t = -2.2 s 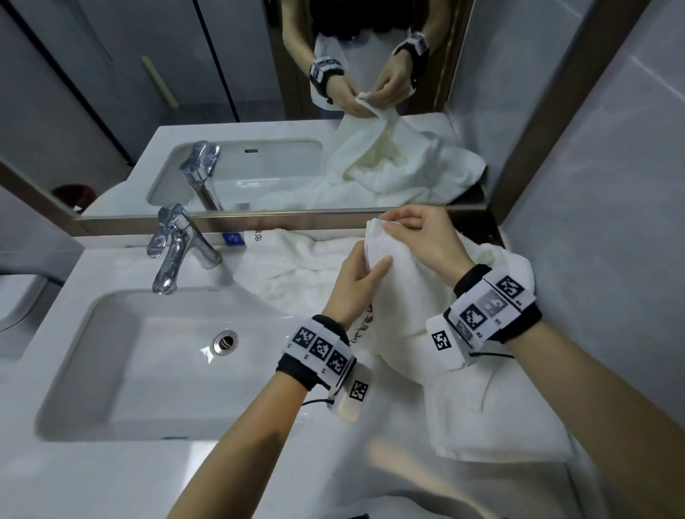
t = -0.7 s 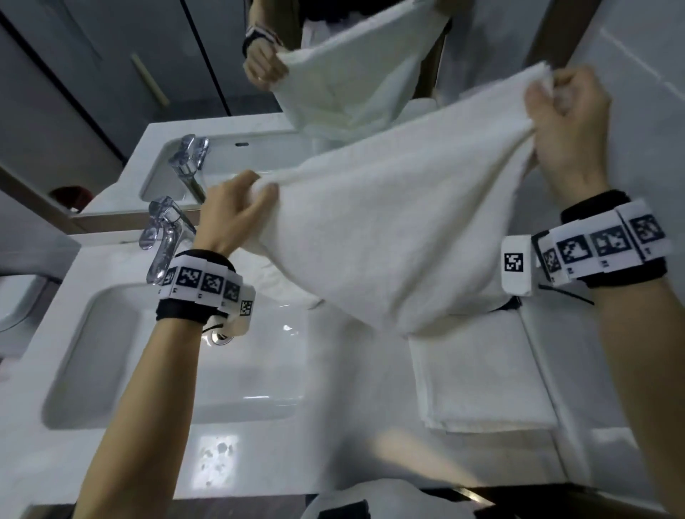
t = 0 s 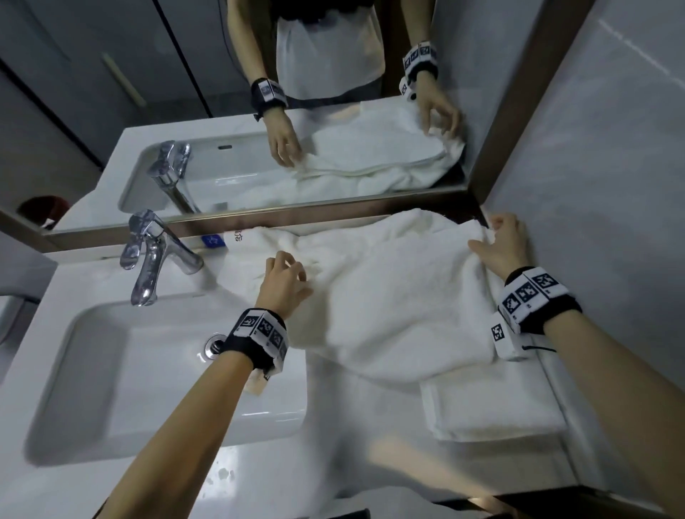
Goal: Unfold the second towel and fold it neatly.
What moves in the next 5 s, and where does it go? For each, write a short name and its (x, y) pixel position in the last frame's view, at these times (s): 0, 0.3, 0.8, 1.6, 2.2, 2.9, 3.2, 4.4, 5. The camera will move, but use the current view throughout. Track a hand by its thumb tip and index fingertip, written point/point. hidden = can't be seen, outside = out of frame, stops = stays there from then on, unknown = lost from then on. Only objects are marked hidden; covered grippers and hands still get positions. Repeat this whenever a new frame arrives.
white towel with red hotel logo: (396, 300) (394, 302) (387, 299) (388, 296) (394, 281) (426, 303) (412, 340) (385, 301) (381, 303)
left hand: (310, 289)/(301, 280) (308, 298)/(292, 289) (305, 276)/(297, 277) (291, 257)/(281, 266) (264, 249)/(255, 253) (180, 245)/(195, 280) (223, 259)/(229, 278) (299, 291)/(304, 288) (288, 342)/(294, 335)
right hand: (472, 244)/(491, 223) (466, 244)/(481, 236) (455, 235)/(476, 220) (471, 222)/(481, 227) (496, 194)/(488, 196) (624, 171)/(641, 183) (549, 201)/(553, 207) (465, 286)/(468, 281) (467, 349)/(456, 338)

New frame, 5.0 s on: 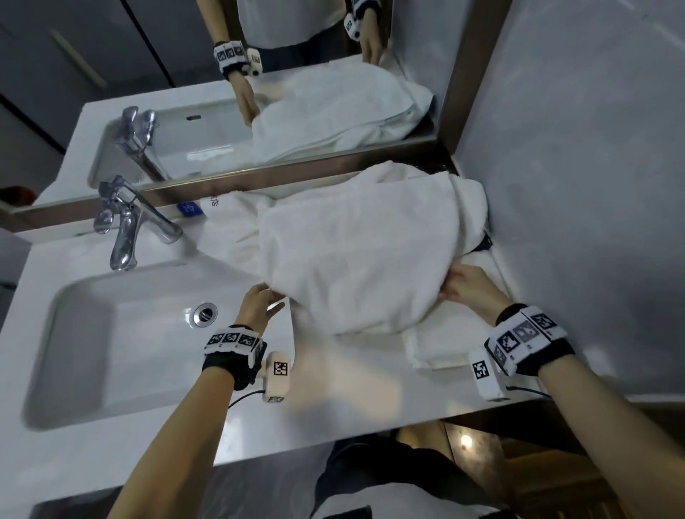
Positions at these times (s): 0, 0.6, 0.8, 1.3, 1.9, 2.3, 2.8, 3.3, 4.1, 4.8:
white towel with red hotel logo: (359, 251) (365, 248) (365, 248) (382, 256) (381, 279) (385, 226) (372, 185) (371, 248) (355, 136) (353, 124)
left hand: (272, 298)/(277, 289) (318, 267)/(316, 262) (311, 263)/(308, 274) (282, 265)/(270, 282) (306, 332)/(304, 323) (212, 218)/(229, 221) (264, 202)/(233, 151) (312, 295)/(295, 276) outside (177, 75)/(160, 47)
right hand: (441, 285)/(430, 276) (406, 295)/(392, 282) (405, 288)/(394, 276) (494, 238)/(496, 247) (457, 326)/(458, 326) (523, 172)/(512, 174) (471, 158)/(471, 114) (439, 281)/(450, 253) (520, 5)/(527, 23) (505, 32)/outside

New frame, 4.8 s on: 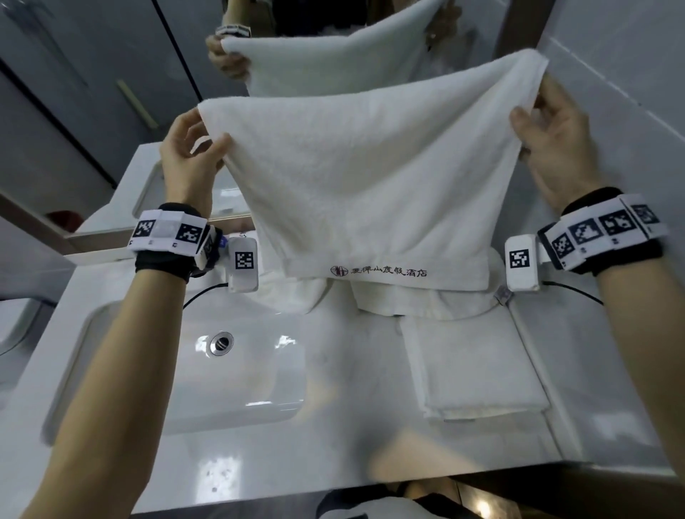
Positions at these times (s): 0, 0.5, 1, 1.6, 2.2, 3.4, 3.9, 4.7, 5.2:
white towel with red hotel logo: (375, 182) (379, 180) (389, 218) (379, 276) (378, 275) (381, 277) (378, 280) (375, 276) (371, 266)
left hand: (229, 137)/(218, 115) (200, 118)/(204, 128) (207, 141)/(216, 148) (283, 270)/(267, 268) (299, 326)/(295, 333) (374, 326)/(383, 308) (375, 354)/(381, 340) (347, 333)/(361, 330) (356, 315)/(354, 317)
right hand: (512, 113)/(518, 75) (544, 108)/(550, 74) (534, 134)/(539, 99) (465, 268)/(470, 261) (467, 314)/(466, 318) (460, 295)/(456, 302) (469, 335)/(486, 346) (472, 354)/(460, 334) (428, 306)/(430, 302)

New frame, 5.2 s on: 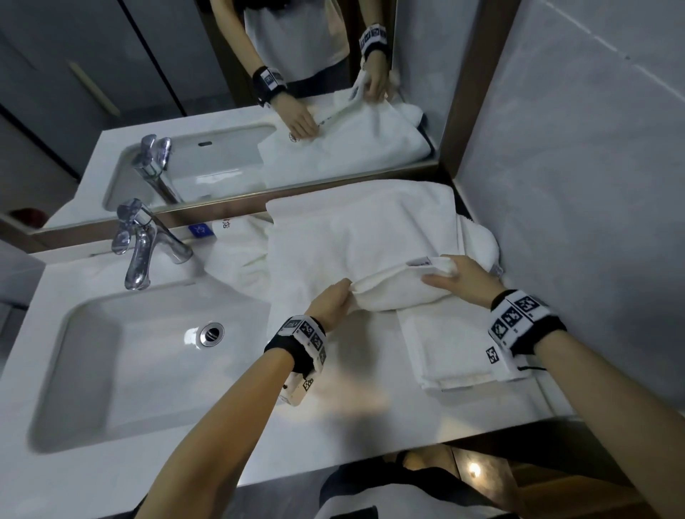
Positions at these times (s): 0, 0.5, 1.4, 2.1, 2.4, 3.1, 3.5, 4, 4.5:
white towel with red hotel logo: (362, 244) (359, 240) (361, 242) (363, 161) (374, 141) (373, 281) (371, 284) (373, 289) (375, 294)
left hand: (349, 295)/(347, 297) (368, 298)/(350, 291) (301, 322)/(300, 310) (202, 148)/(208, 155) (180, 92)/(179, 106) (253, 210)/(252, 211) (276, 223)/(267, 231) (285, 284)/(283, 287) (288, 329)/(283, 325)
right hand: (421, 280)/(423, 276) (427, 234)/(447, 257) (426, 208)/(449, 228) (503, 77)/(491, 89) (564, 8)/(548, 40) (453, 163)/(455, 175) (437, 188)/(440, 200) (445, 243)/(448, 242) (468, 305)/(473, 300)

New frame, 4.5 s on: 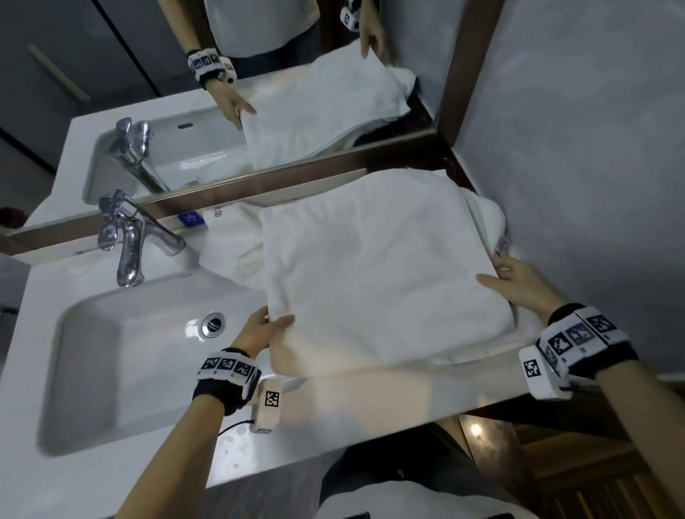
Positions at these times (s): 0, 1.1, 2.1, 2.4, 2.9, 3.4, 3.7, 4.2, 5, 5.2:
white towel with red hotel logo: (380, 273) (377, 252) (364, 220) (363, 214) (367, 251) (401, 333) (401, 331) (395, 326) (406, 324) (406, 325)
left hand: (293, 315)/(287, 311) (259, 321)/(254, 310) (275, 204)/(263, 209) (273, 193)/(274, 195) (236, 226)/(235, 252) (287, 317)/(282, 325) (287, 326)/(277, 328) (292, 316)/(286, 315) (289, 406)/(305, 393) (274, 384)/(293, 366)
right hand: (477, 277)/(481, 273) (495, 264)/(492, 258) (437, 160)/(447, 167) (435, 149)/(437, 151) (465, 165)/(459, 177) (475, 249)/(473, 256) (475, 252)/(480, 254) (457, 249)/(465, 246) (543, 339)/(517, 333) (537, 321)/(519, 316)

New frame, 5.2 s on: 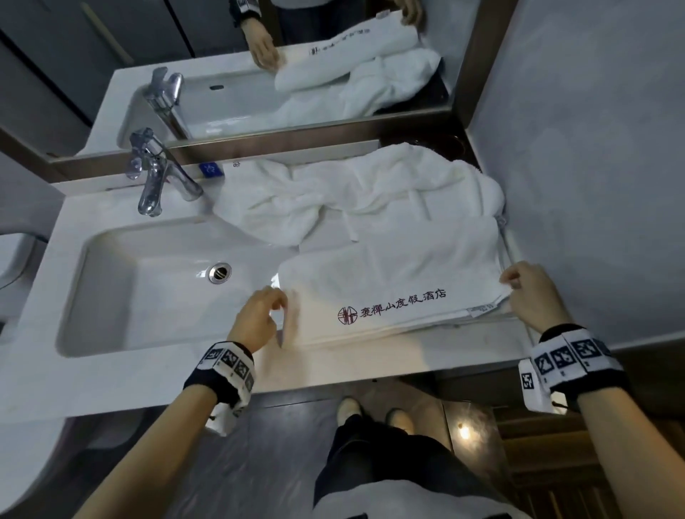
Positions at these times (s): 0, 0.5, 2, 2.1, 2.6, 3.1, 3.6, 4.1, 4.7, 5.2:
white towel with red hotel logo: (392, 282) (391, 275) (394, 274) (395, 272) (391, 270) (344, 282) (342, 280) (352, 281) (341, 283) (352, 290)
left hand: (264, 320)/(284, 307) (290, 275)/(282, 273) (394, 317)/(382, 252) (393, 322)/(382, 254) (403, 316)/(380, 248) (288, 273)/(282, 284) (268, 265)/(307, 284) (310, 266)/(305, 274) (324, 270)/(314, 243) (405, 220)/(424, 194)
right hand: (517, 294)/(501, 287) (486, 253)/(491, 256) (476, 262)/(484, 258) (472, 263)/(475, 252) (421, 253)/(414, 237) (338, 261)/(340, 251) (284, 299)/(303, 261) (345, 278)/(346, 244) (350, 273)/(355, 242) (449, 266)/(444, 251)

